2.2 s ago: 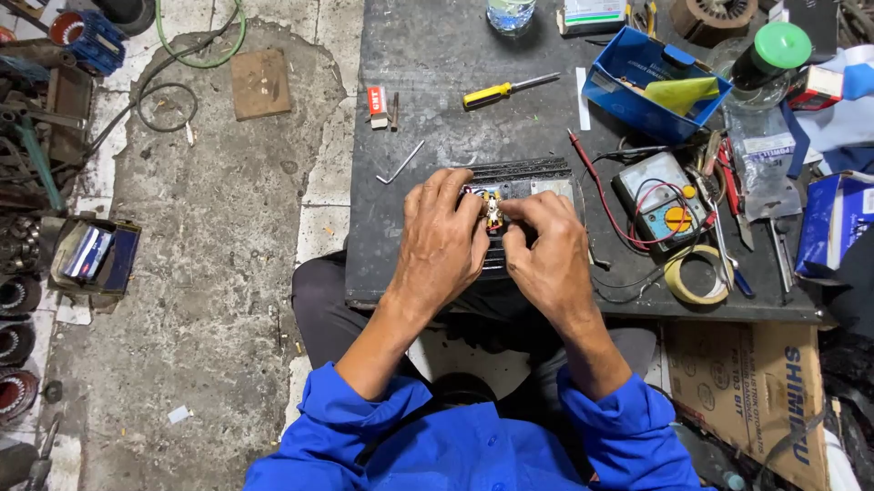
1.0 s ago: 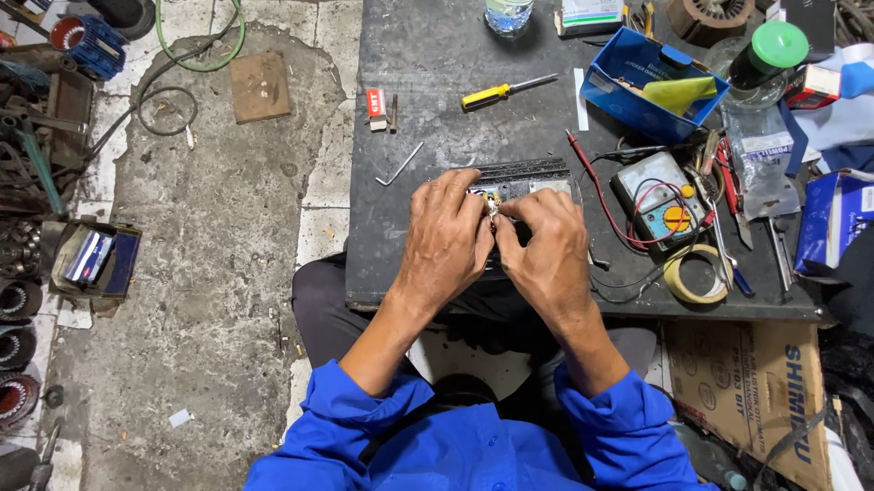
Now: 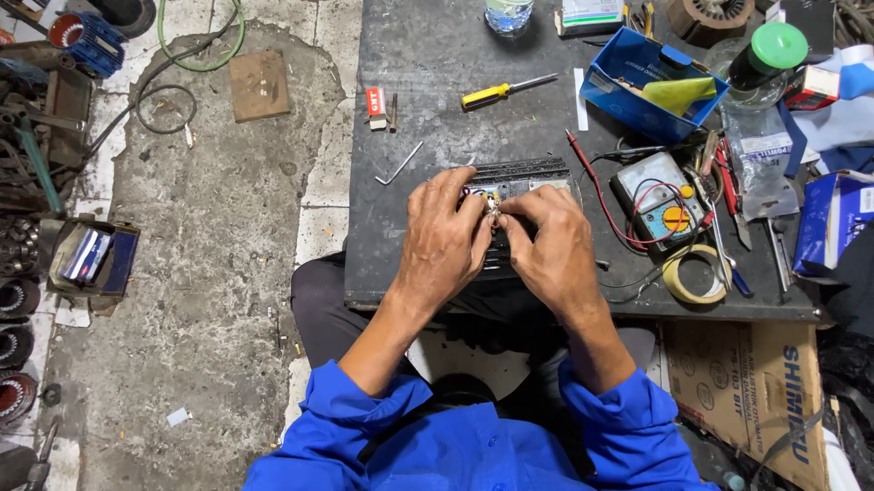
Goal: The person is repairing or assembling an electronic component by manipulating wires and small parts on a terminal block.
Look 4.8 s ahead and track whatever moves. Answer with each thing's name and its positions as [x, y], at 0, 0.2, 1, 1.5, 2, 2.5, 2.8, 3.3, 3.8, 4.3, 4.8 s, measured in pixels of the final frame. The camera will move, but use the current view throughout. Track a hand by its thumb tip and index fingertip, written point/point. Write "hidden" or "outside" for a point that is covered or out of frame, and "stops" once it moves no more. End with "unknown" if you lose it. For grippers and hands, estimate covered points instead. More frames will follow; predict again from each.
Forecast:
right hand: [505, 215]/[500, 207] [512, 221]/[505, 208] [514, 224]/[499, 210] [521, 224]/[507, 209] [514, 228]/[498, 211] stops

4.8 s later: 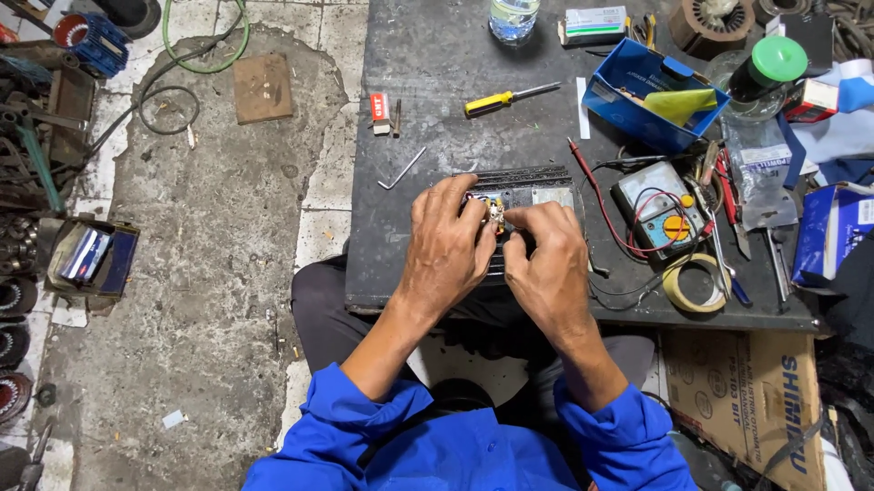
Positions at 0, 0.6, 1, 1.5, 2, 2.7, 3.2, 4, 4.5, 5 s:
right hand: [518, 237]/[505, 218] [518, 236]/[506, 220] [518, 235]/[506, 219] [519, 232]/[505, 219] [517, 234]/[503, 218] [504, 222]/[506, 215] stops

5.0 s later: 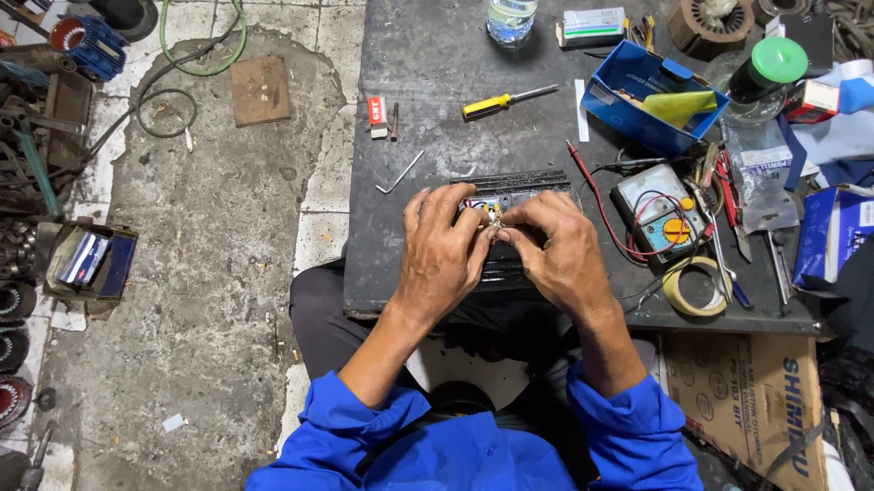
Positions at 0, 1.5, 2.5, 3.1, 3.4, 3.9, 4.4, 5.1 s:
left hand: [490, 229]/[482, 224] [477, 232]/[471, 226] stops

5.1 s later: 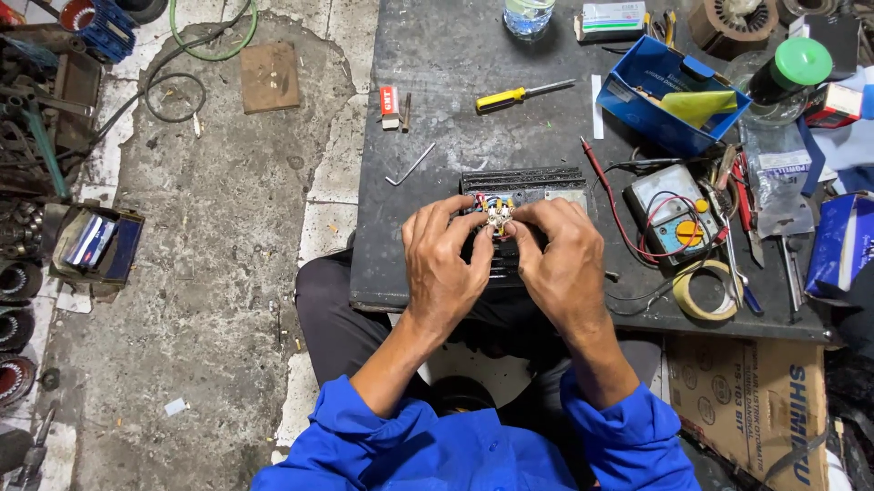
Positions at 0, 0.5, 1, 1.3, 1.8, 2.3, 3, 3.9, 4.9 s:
left hand: [488, 231]/[486, 224] [486, 228]/[485, 225] [490, 226]/[480, 229] [486, 234]/[485, 226] [484, 232]/[486, 220] [480, 232]/[492, 224] [476, 233]/[491, 223] [475, 234]/[491, 224] [469, 237]/[489, 224]

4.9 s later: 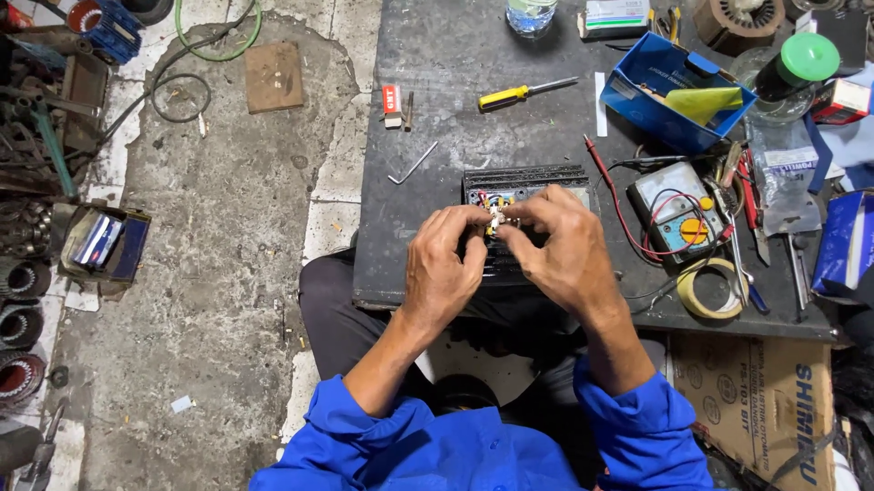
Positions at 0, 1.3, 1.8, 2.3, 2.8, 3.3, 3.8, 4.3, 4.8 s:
left hand: [471, 235]/[491, 222] [472, 236]/[491, 225] [471, 234]/[489, 221] [472, 233]/[488, 218] [474, 232]/[488, 217] [475, 231]/[489, 216] [490, 223]/[492, 218] [491, 222]/[485, 223] [471, 240]/[489, 224]
right hand: [500, 226]/[503, 215] [502, 222]/[502, 216] [499, 219]/[506, 215] [492, 221]/[503, 215] [497, 224]/[500, 213] [505, 218]/[500, 215] [667, 117]/[662, 116] [625, 137]/[628, 113] [517, 223]/[506, 212]

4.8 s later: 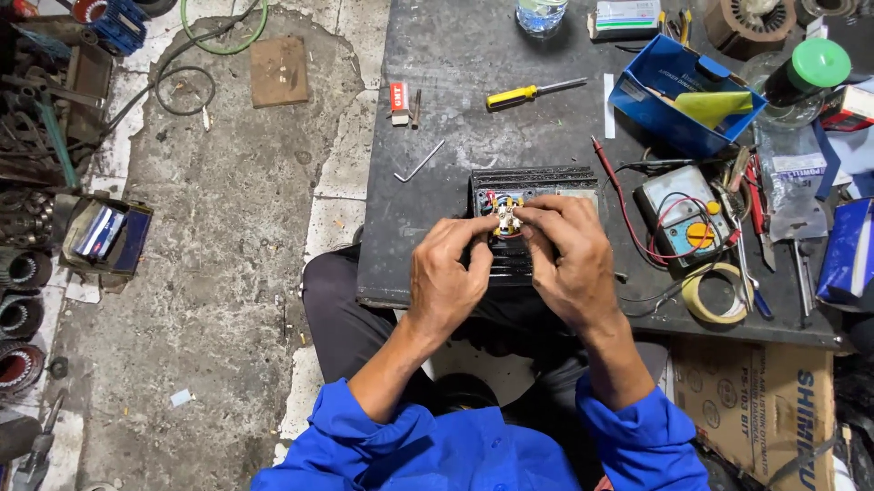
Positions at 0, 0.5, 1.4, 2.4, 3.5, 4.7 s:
left hand: [479, 240]/[498, 225] [475, 242]/[492, 233] [470, 244]/[492, 232] [471, 243]/[478, 208] [471, 244]/[477, 204] [460, 241]/[475, 182]
right hand: [526, 224]/[515, 213] [526, 220]/[512, 210] [525, 221]/[511, 211] [492, 219]/[500, 219] stops

